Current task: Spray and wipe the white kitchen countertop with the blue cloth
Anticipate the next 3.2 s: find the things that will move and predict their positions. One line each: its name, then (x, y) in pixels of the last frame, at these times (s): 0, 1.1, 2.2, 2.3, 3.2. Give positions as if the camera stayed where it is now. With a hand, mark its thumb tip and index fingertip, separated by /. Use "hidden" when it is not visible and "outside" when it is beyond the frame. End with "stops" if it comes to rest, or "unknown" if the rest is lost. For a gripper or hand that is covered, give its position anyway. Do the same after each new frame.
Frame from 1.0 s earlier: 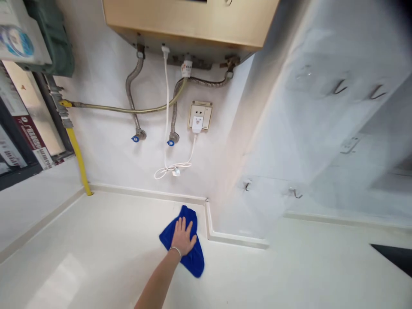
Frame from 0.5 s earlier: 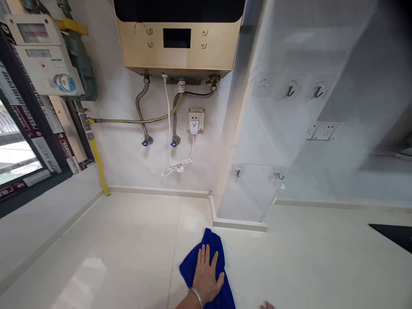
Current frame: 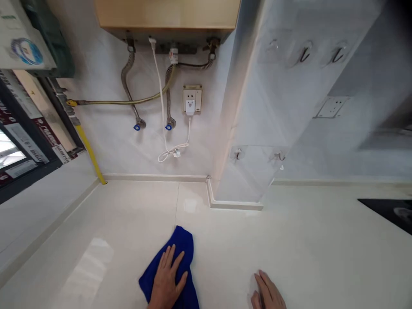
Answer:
blue cloth: (171, 271) hidden (184, 241) (183, 245) (187, 224)
right hand: (255, 292)/(256, 273) (261, 289)/(258, 267) stops

